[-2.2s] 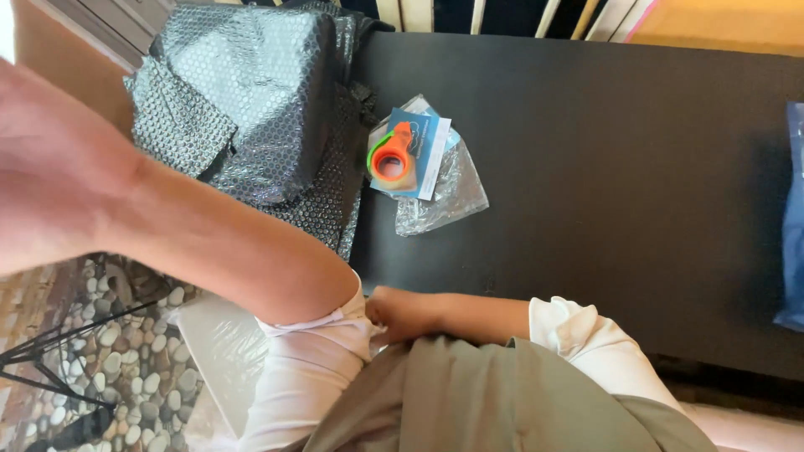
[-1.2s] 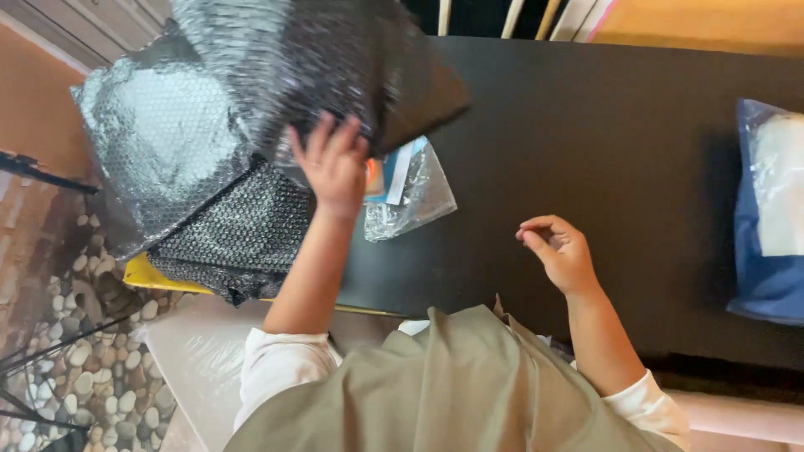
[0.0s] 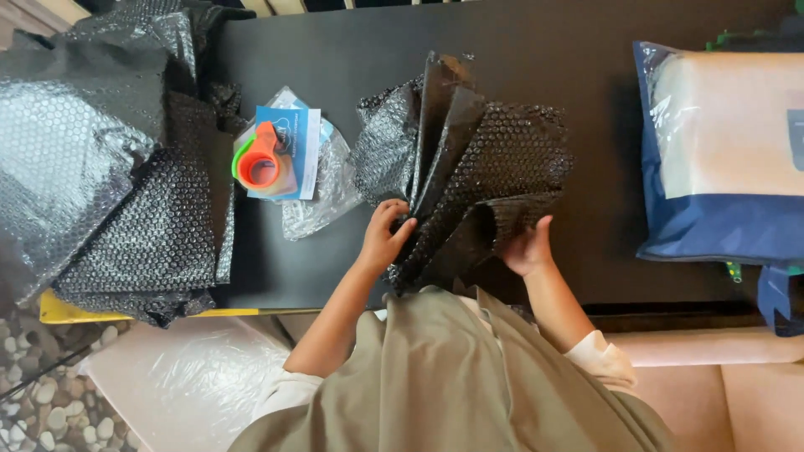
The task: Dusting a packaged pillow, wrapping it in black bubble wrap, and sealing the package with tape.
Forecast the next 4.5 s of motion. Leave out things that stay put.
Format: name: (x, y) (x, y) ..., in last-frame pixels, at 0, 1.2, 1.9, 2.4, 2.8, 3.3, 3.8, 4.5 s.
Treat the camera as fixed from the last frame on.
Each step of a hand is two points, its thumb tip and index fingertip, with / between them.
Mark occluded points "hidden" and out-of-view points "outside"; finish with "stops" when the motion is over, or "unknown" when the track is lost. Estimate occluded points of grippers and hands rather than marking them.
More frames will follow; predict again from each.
black bubble wrap sheet: (459, 169) (484, 132) (472, 161) (374, 149) (370, 158) (360, 145) (355, 138) (358, 167)
left hand: (414, 219)/(410, 212) (409, 227)/(390, 182) (337, 167)/(343, 170) (87, 197)/(121, 200) (174, 223)/(137, 218) outside/(20, 195) unknown
right hand: (555, 212)/(508, 206) (506, 187)/(537, 185) (555, 187)/(588, 159) (598, 145)/(672, 122) (479, 234)/(482, 204) (553, 209)/(561, 194) (535, 227)/(548, 211) (602, 218)/(604, 220)

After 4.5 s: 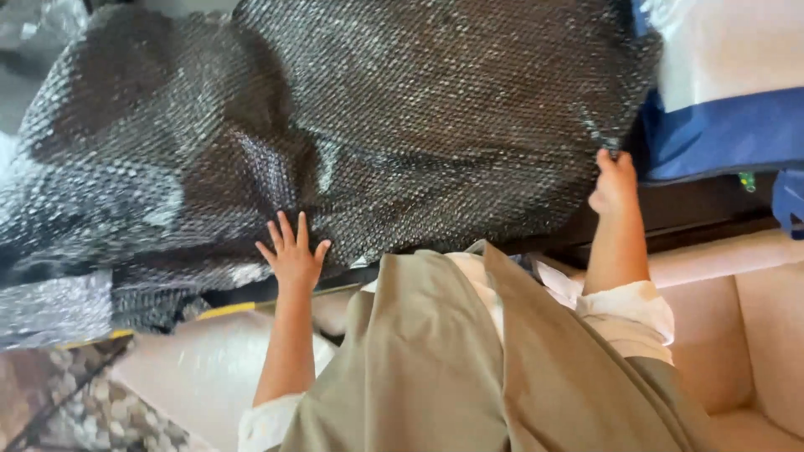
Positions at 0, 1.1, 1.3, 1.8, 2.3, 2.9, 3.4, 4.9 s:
black bubble wrap sheet: (320, 144) (219, 180) stops
pillow in blue carry bag: (729, 78) outside outside outside (516, 113) (441, 129) (435, 145) (435, 145)
feather duster with green handle: (746, 182) (746, 182) (746, 182) (746, 182) (746, 182) (746, 182) (698, 35) (342, 200)
left hand: (325, 239)/(298, 212) (385, 226)/(348, 200) (386, 226)/(348, 202) (391, 216)/(355, 196) (347, 184)/(335, 182) (329, 247)/(306, 242) (342, 203)/(300, 191) (343, 223)/(319, 201)
right hand: (601, 151)/(603, 152) (695, 120)/(715, 119) (723, 106)/(729, 114) (757, 30)/(764, 61) (661, 131)/(707, 111) (640, 119)/(638, 119) (694, 135)/(705, 128) (458, 193)/(451, 183)

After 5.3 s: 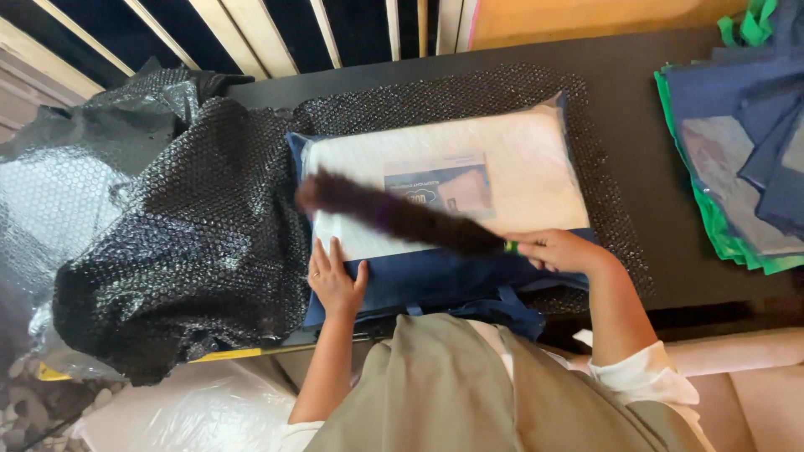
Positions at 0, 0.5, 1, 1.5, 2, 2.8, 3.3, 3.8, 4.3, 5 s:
pillow in blue carry bag: (446, 207) (446, 207) (446, 207) (446, 207) (446, 207) (446, 207) (446, 207) (446, 207) (465, 194) (434, 194)
feather duster with green handle: (408, 218) (456, 203) (460, 185) (497, 156) (611, 154) (506, 253) (520, 210) (646, 170) (652, 109) (652, 109)
left hand: (365, 264)/(334, 243) (366, 261)/(335, 238) (367, 261)/(337, 240) (367, 262)/(337, 240) (365, 260)/(337, 240) (365, 261)/(336, 240) (364, 260)/(336, 240) (325, 267)/(306, 264) (281, 234)/(277, 222) (336, 247)/(303, 232)
right hand: (526, 234)/(516, 224) (562, 228)/(551, 217) (565, 223)/(555, 210) (597, 226)/(587, 211) (657, 243)/(652, 227) (615, 277)/(594, 266) (636, 257)/(622, 239) (643, 245)/(660, 233) (673, 168)/(673, 169) (555, 239)/(576, 209)

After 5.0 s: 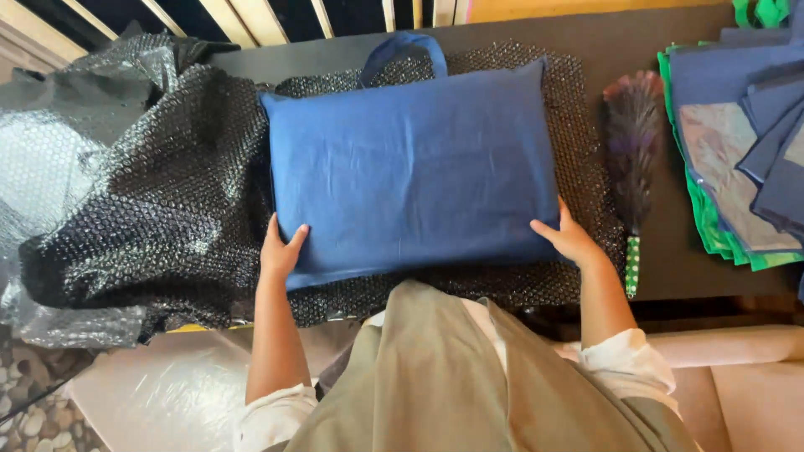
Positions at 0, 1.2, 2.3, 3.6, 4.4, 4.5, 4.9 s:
feather duster with green handle: (633, 169) (391, 116) (421, 102) (418, 210) (621, 153) (600, 135) (607, 133)
left hand: (307, 224)/(276, 208) (341, 228)/(311, 201) stops
right hand: (529, 226)/(555, 195) (474, 189)/(474, 181) (478, 191)/(472, 173) (527, 229)/(515, 217) (633, 234)/(634, 218) (637, 234)/(641, 221) (625, 227)/(624, 211)

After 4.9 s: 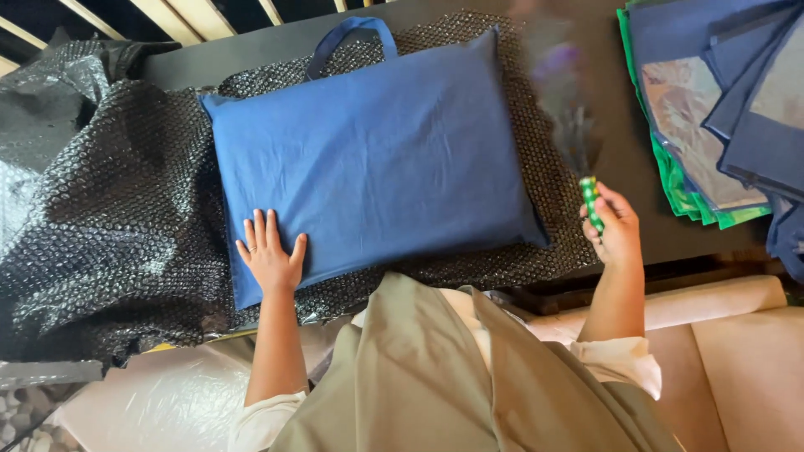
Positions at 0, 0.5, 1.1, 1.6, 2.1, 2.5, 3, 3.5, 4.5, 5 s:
black bubble wrap sheet: (182, 220) (182, 220) (182, 220) (225, 209) (385, 191) (375, 203) (360, 191) (368, 190) (357, 172) (347, 164)
pillow in blue carry bag: (371, 163) (371, 163) (367, 160) (415, 153) (584, 137) (570, 147) stops
feather duster with green handle: (565, 107) (532, 105) (771, 109) (771, 109) hidden hidden hidden hidden hidden hidden
orange and green tape dispenser: hidden hidden hidden hidden hidden hidden (187, 187) (187, 187) (95, 315) (110, 285)
left hand: (304, 236)/(271, 211) (304, 237)/(270, 211) (261, 222)/(224, 227) (297, 222)/(293, 219) (452, 213)/(443, 199) (254, 236)/(219, 235) (259, 255)/(264, 267) (227, 243)/(222, 230) (139, 346)/(126, 350) (128, 314)/(114, 319)
right hand: (592, 202)/(590, 186) (604, 204)/(600, 190) (574, 170)/(602, 163) (591, 146)/(600, 153) (759, 121)/(766, 149) (636, 157)/(665, 128) (418, 180)/(416, 154) (325, 188)/(334, 178) (212, 179)/(212, 149) (216, 221)/(211, 199)

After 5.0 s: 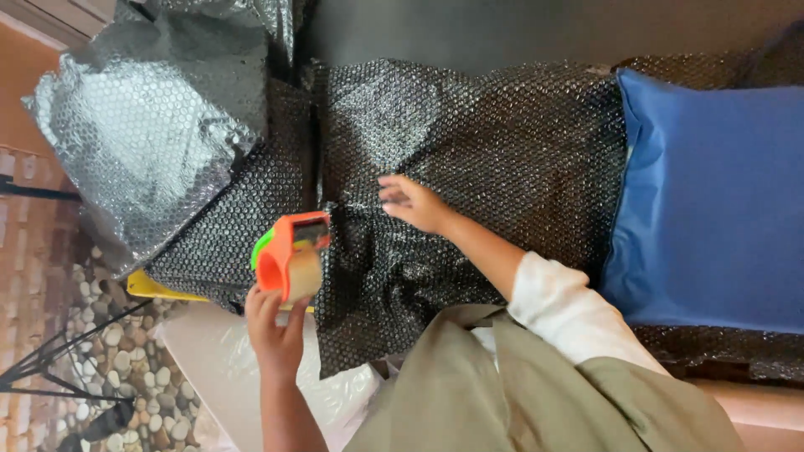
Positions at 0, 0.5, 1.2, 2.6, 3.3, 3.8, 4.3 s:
black bubble wrap sheet: (528, 176) outside stops
pillow in blue carry bag: (714, 207) (714, 207) (714, 207) (560, 209) (568, 205) stops
orange and green tape dispenser: (290, 257) (394, 13) (392, 44) stops
left hand: (300, 291)/(288, 294) (393, 51)/(395, 36) (493, 217)/(495, 167) (443, 249)/(430, 234) (429, 233)/(408, 218) (425, 237)/(400, 219) (405, 245)/(389, 227)
right hand: (390, 208)/(384, 181) (571, 317)/(558, 297) (692, 278)/(695, 262) (767, 274)/(751, 294) (751, 255)/(741, 267) (762, 254)/(745, 268) (747, 251)/(757, 254)

